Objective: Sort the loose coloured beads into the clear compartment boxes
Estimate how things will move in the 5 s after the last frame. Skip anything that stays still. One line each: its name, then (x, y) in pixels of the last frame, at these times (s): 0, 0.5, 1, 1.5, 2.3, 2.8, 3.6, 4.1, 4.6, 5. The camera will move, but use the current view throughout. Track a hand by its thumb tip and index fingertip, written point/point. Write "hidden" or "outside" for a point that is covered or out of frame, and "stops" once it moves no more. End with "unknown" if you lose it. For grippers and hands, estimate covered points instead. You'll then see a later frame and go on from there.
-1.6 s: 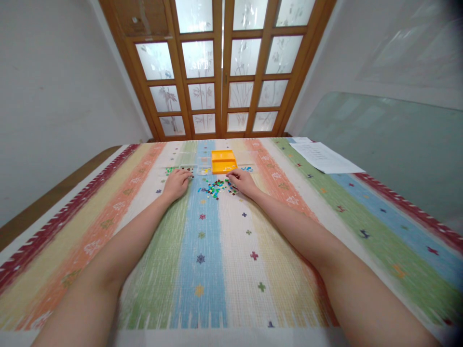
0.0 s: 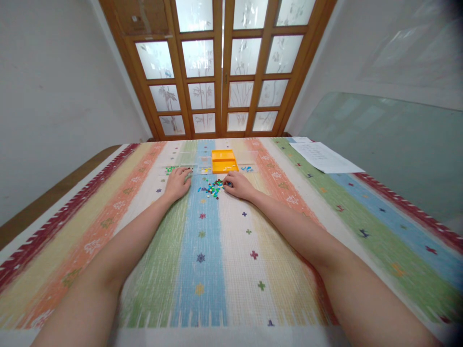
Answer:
small white bead: (224, 186) (224, 185) (231, 173) hidden hidden hidden hidden hidden hidden hidden
small blue bead: hidden hidden hidden hidden (228, 181) (241, 164) hidden hidden hidden hidden
left hand: (189, 180)/(194, 171) (190, 180)/(194, 174) (204, 189)/(211, 186) (211, 194)/(217, 189) (208, 192)/(213, 186) (206, 191)/(211, 187) (194, 189)/(201, 185) (200, 190)/(204, 189) (206, 192)/(210, 192) (206, 192)/(210, 193)
right hand: (225, 186)/(223, 187) (225, 185)/(223, 186) (233, 176)/(231, 176) (233, 172)/(229, 166) (229, 183)/(230, 183) (244, 166)/(243, 165) (240, 172)/(236, 172) stops

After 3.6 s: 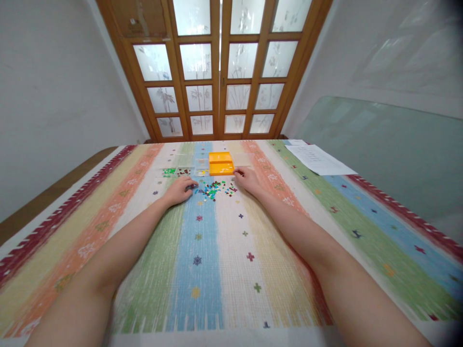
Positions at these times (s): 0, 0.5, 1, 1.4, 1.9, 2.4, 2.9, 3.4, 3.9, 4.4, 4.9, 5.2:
small green bead: hidden hidden hidden (205, 193) (202, 193) (186, 174) (168, 170) hidden hidden hidden hidden hidden
small brown bead: hidden hidden hidden hidden hidden hidden hidden hidden (199, 186) (182, 171) hidden hidden
left hand: (191, 190)/(198, 187) (197, 192)/(201, 191) (203, 194)/(207, 194) (203, 194)/(207, 194) (203, 194)/(206, 196) (187, 177)/(187, 178) (169, 170)/(168, 168) (199, 188)/(199, 188) (199, 186)/(200, 188) (185, 172)/(183, 174) (183, 171)/(182, 166) (188, 177)/(191, 174)
right hand: (237, 174)/(233, 174) (235, 176)/(231, 176) (235, 176)/(232, 176) (235, 176)/(231, 176) (235, 176)/(231, 177) (235, 176)/(232, 176) (235, 176)/(232, 176) (235, 176)/(231, 177) (235, 176)/(231, 177) (221, 184)/(217, 185) (202, 204)/(195, 197) (205, 198)/(198, 193)

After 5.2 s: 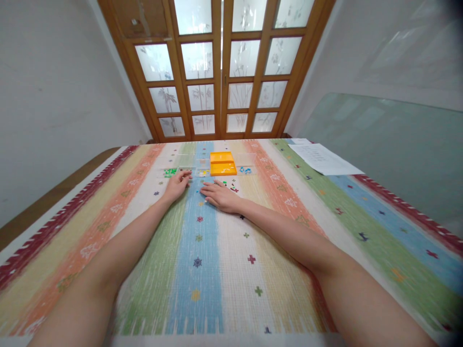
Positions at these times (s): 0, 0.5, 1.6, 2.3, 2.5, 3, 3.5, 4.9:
left hand: (189, 178)/(192, 174) (196, 189)/(202, 188) (197, 186)/(198, 188) (203, 191)/(211, 186) (203, 191)/(211, 187) (203, 191)/(204, 193) (200, 187)/(201, 187) (186, 177)/(187, 168)
right hand: (206, 198)/(199, 193) (239, 168)/(236, 169) (207, 200)/(200, 196) (243, 168)/(242, 171) (241, 169)/(239, 172) (236, 172)/(233, 174) stops

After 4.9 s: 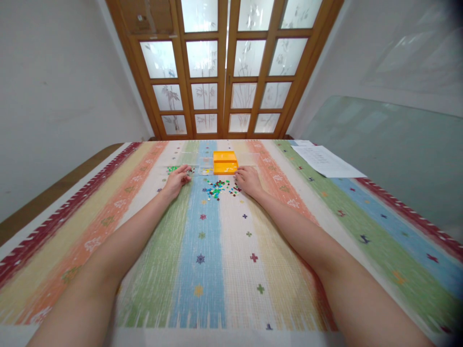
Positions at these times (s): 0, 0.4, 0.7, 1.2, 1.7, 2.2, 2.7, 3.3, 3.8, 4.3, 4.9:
small blue bead: hidden hidden hidden hidden hidden hidden hidden (228, 178) (250, 166) hidden hidden
left hand: (189, 175)/(190, 166) (206, 188)/(212, 182) (205, 188)/(211, 184) (203, 187)/(209, 186) (196, 177)/(202, 175) (175, 170)/(179, 165) (192, 179)/(197, 177) (201, 187)/(207, 185) stops
right hand: (237, 175)/(234, 176) (236, 175)/(234, 175) (236, 175)/(234, 175) (236, 175)/(233, 175) (236, 175)/(233, 176) (232, 178)/(229, 178) (226, 187)/(219, 189) (230, 180)/(228, 180) (251, 165)/(250, 166) (237, 175)/(233, 176) (235, 185)/(234, 188)

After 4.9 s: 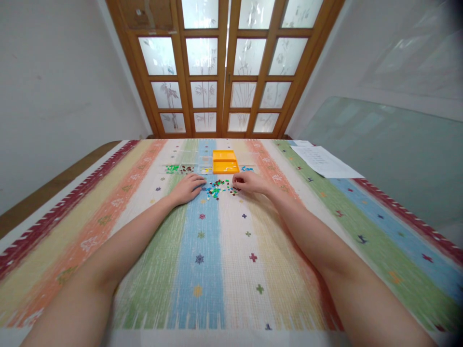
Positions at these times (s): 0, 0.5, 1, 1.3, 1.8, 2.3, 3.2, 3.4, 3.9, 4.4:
left hand: (202, 188)/(208, 184) (201, 187)/(207, 182) (201, 187)/(207, 182) (201, 187)/(207, 183) (201, 187)/(208, 185) (205, 192)/(213, 194) (205, 192)/(212, 188) (206, 191)/(212, 190) (201, 185)/(205, 186) (201, 186)/(206, 186)
right hand: (235, 184)/(234, 187) (213, 190)/(208, 187) (213, 190)/(207, 187) (213, 190)/(207, 187) (230, 171)/(226, 170) (229, 173)/(225, 174) (220, 187)/(216, 187) (219, 188)/(214, 186) (214, 191)/(209, 189) (217, 186)/(213, 184)

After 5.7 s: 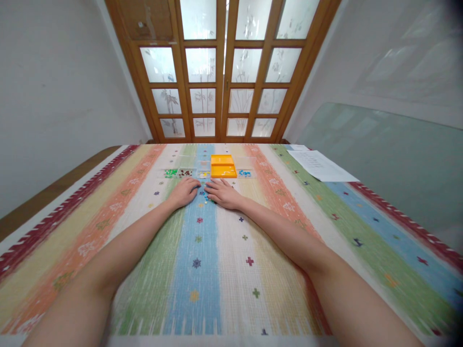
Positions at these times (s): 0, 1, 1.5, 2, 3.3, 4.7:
left hand: (197, 190)/(203, 188) (199, 191)/(204, 188) (200, 193)/(205, 191) (203, 197)/(205, 198) (202, 194)/(207, 195) (201, 189)/(206, 190)
right hand: (209, 197)/(203, 192) (230, 179)/(226, 175) (230, 182)/(227, 183) (220, 190)/(215, 190) (220, 191)/(216, 190) (212, 196)/(205, 191)

